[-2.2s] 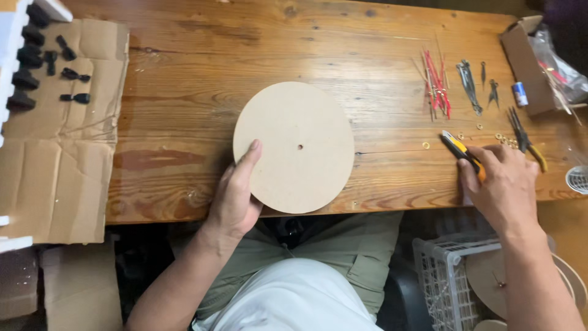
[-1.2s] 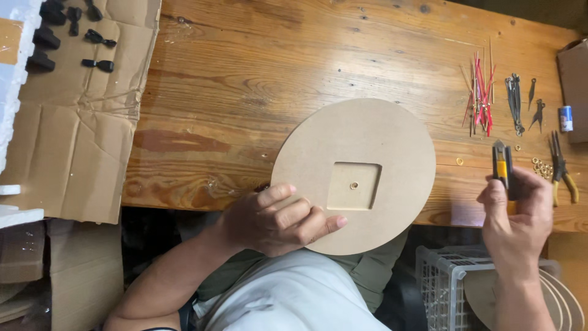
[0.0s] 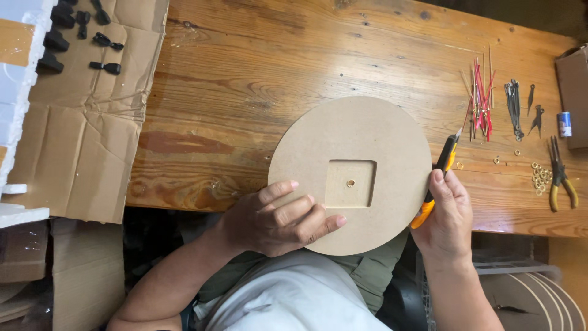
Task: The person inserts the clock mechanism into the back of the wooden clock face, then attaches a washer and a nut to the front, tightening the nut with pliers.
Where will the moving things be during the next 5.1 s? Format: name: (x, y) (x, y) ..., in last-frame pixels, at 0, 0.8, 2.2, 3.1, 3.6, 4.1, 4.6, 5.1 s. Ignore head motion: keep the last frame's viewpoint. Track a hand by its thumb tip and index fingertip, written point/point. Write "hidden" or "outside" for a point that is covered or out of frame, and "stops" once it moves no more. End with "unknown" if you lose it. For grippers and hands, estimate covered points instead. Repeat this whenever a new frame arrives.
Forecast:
round wooden clock face: (350, 176) (348, 163) (327, 158) (326, 158) (323, 159) (316, 168) (321, 167) (320, 166)
orange and black utility knife: (436, 180) (430, 167) (378, 157) (372, 168) (364, 182) (367, 187) (367, 186) (364, 192)
left hand: (338, 224)/(333, 218) (284, 175)/(291, 136) (302, 170)/(303, 158) (301, 173)/(301, 161) (299, 174)/(300, 165) (294, 172)/(293, 146) (295, 173)/(300, 165) (293, 178)/(295, 160)
right hand: (439, 179)/(427, 176) (420, 162)/(419, 164) (367, 167)/(355, 150) (361, 175)/(356, 155) (358, 192)/(354, 165) (358, 194)/(355, 171) (359, 193)/(354, 170) (354, 202)/(353, 178)

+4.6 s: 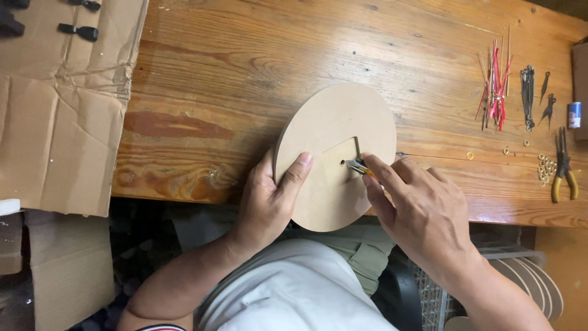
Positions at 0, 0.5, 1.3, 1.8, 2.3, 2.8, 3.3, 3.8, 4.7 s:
round wooden clock face: (335, 157) (335, 156) (349, 157) (356, 162) (361, 163) (358, 165) (357, 170) (373, 184) (371, 162)
orange and black utility knife: (381, 177) (376, 184) (390, 178) (393, 197) (398, 194) (395, 205) (391, 209) (411, 254) (457, 186)
left hand: (307, 164)/(311, 155) (305, 170)/(305, 148) (314, 172)/(314, 154) (323, 206)/(319, 175) (330, 210)/(328, 184) (331, 222)/(325, 180) (325, 212)/(322, 185) (344, 239)/(361, 207) (337, 214)/(338, 179)
right hand: (372, 185)/(367, 160) (365, 194)/(365, 168) (375, 190)/(376, 162) (378, 203)/(377, 179) (382, 201)/(388, 176) (378, 210)/(377, 188) (373, 213)/(375, 194) (386, 215)/(386, 229) (407, 190)/(383, 182)

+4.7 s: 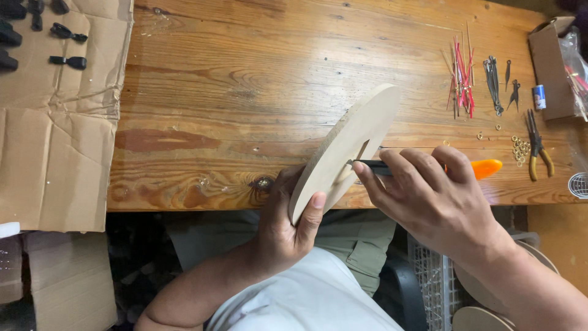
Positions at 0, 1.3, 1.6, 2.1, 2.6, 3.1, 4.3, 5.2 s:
round wooden clock face: (344, 154) (349, 164) (348, 163) (349, 151) (349, 145) (347, 143) (352, 151) (337, 134)
orange and black utility knife: (424, 168) (388, 233) (376, 235) (401, 179) (427, 163) (423, 154) (383, 211) (401, 151)
left hand: (318, 206)/(316, 174) (318, 220)/(314, 195) (318, 219)/(319, 192) (320, 204)/(326, 170) (320, 199)/(319, 167) (319, 197)/(318, 166) (323, 203)/(337, 179) (307, 179)/(305, 158)
right hand: (382, 178)/(358, 172) (369, 196)/(339, 201) (368, 196)/(354, 202) (374, 189)/(364, 160) (377, 167)/(362, 159) (382, 163)/(358, 154) (370, 176)/(350, 186) (370, 156)/(359, 143)

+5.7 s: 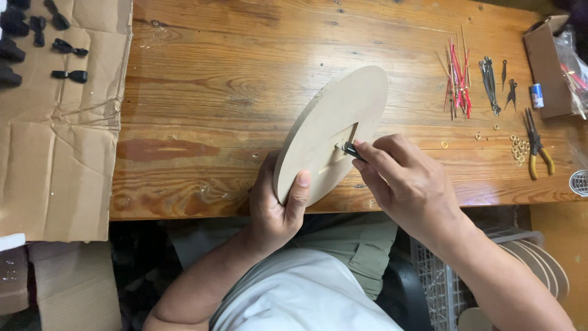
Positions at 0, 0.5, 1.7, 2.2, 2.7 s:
round wooden clock face: (331, 138) (328, 135) (301, 121) (312, 107) (263, 17)
orange and black utility knife: (381, 164) (377, 166) (439, 157) stops
left hand: (303, 182)/(301, 161) (301, 178)/(298, 163) (263, 140)/(249, 115) (269, 124)/(258, 98) (225, 29)/(215, 24)
right hand: (360, 169)/(358, 148) (355, 166)/(354, 147) outside unknown

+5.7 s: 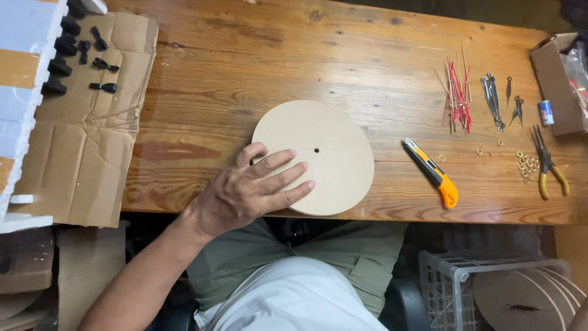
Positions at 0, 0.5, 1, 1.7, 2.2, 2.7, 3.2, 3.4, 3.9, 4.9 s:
round wooden clock face: (313, 157) (296, 151) (283, 136) (285, 128) (282, 128) (284, 127) (286, 129) (286, 130) (287, 131) (306, 140)
orange and black utility knife: (432, 173) (432, 173) (428, 168) (359, 140) (338, 129) (343, 131) (339, 143) (340, 151) (339, 151) (346, 203)
left hand: (288, 185)/(311, 189) (240, 179)/(261, 156) (260, 161)/(218, 122) (262, 150)/(254, 126) (263, 152)/(252, 124) (264, 154)/(256, 127) (267, 157)/(255, 130) (268, 158)/(255, 131) (270, 163)/(258, 135) (288, 186)/(294, 158)

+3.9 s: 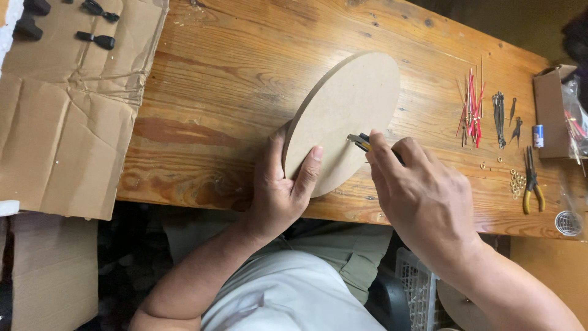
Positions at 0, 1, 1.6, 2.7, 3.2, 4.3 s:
round wooden clock face: (342, 125) (361, 138) (355, 124) (351, 119) (357, 115) (359, 113)
orange and black utility knife: (386, 153) (398, 212) (395, 175) (396, 162) (408, 146) (411, 159)
left hand: (317, 158)/(305, 125) (336, 186)/(340, 155) (330, 173)/(319, 140) (325, 154)/(316, 123) (331, 147)/(321, 113) (338, 134)/(328, 102)
right hand: (373, 166)/(377, 140) (376, 174)/(363, 182) (370, 175)/(377, 152) (372, 160)/(373, 146) (397, 151)/(382, 135) (383, 156)/(383, 138)

